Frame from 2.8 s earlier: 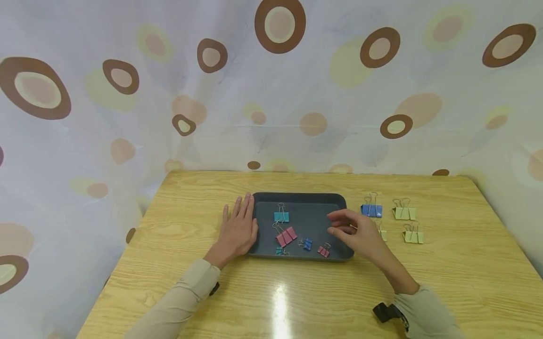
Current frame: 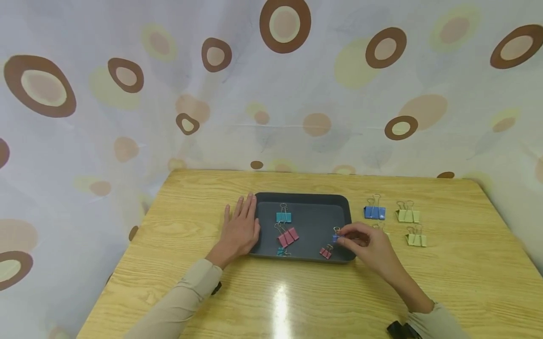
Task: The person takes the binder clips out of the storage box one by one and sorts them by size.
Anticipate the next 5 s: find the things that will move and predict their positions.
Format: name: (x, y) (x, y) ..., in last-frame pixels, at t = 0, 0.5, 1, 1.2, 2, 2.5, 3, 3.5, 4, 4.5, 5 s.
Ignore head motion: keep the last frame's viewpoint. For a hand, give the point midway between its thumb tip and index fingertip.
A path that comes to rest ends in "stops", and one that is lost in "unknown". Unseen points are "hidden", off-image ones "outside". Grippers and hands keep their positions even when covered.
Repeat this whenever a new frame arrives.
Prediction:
small blue binder clip: (336, 237) (355, 247) (371, 257) (375, 261) (382, 262) stops
right hand: (341, 235) (361, 244) (376, 253) (378, 256) (386, 258) (390, 249) (376, 240) (348, 235) (325, 233) (303, 230) (293, 232)

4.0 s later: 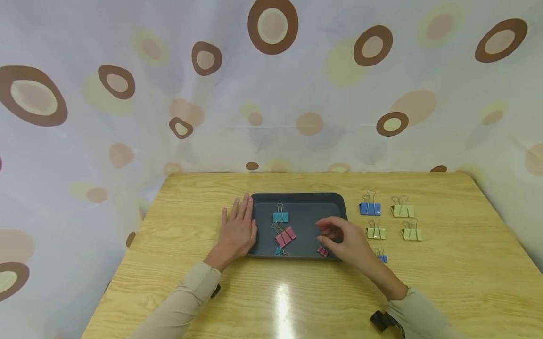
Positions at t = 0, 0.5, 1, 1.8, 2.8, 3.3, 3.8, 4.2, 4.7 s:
large pink binder clip: (285, 235) (285, 235) (285, 237) (287, 233) (326, 233) (348, 232) (366, 227) (381, 221) (406, 211)
right hand: (322, 231) (300, 229) (290, 232) (293, 229) (332, 228) (354, 227) (372, 222) (387, 216) (413, 208)

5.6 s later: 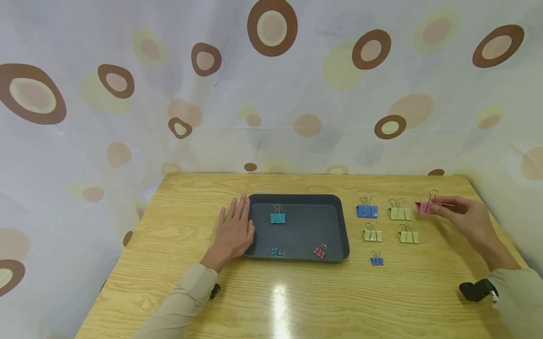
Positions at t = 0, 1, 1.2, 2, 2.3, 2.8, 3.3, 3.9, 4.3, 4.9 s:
right hand: (432, 204) (431, 208) (438, 202) (417, 207) (393, 217) (363, 225) (335, 234) (322, 245) (320, 248) (316, 247)

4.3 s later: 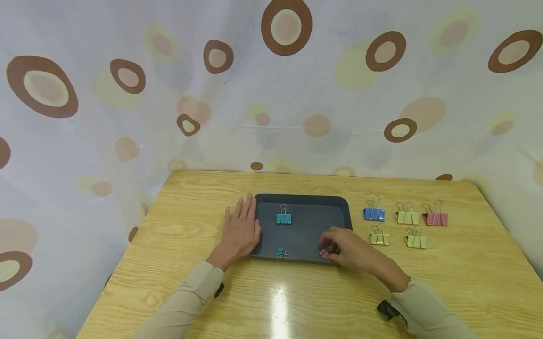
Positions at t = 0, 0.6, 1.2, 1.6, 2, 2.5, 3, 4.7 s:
small pink binder clip: (325, 253) (321, 250) (323, 244) (328, 244) (340, 245) (358, 241) (370, 244) (418, 264)
right hand: (327, 250) (322, 249) (325, 242) (329, 242) (341, 242) (360, 236) (372, 240) (422, 259)

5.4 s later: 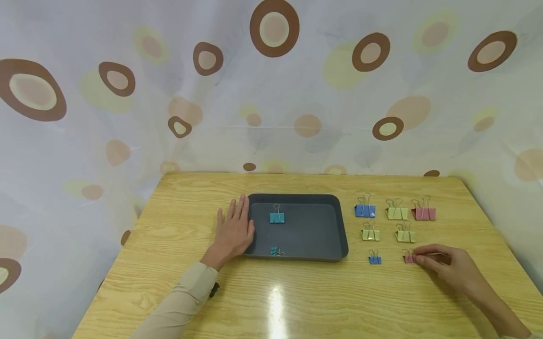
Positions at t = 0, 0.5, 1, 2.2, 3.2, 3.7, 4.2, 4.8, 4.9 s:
medium teal binder clip: (277, 218) (277, 218) (277, 218) (277, 218) (275, 217) (276, 220) (283, 222) (299, 221) (302, 222)
right hand: (416, 251) (401, 240) (367, 234) (304, 215) (282, 216) (281, 219) (289, 218) (306, 218) (308, 219)

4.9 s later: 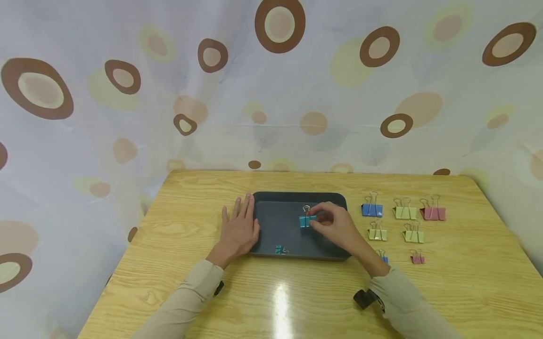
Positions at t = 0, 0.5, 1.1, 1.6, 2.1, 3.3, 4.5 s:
medium teal binder clip: (307, 221) (319, 229) (352, 234) (382, 232) (413, 232) (441, 240) (438, 242)
right hand: (314, 218) (326, 225) (357, 230) (388, 229) (417, 229) (444, 235) (430, 222)

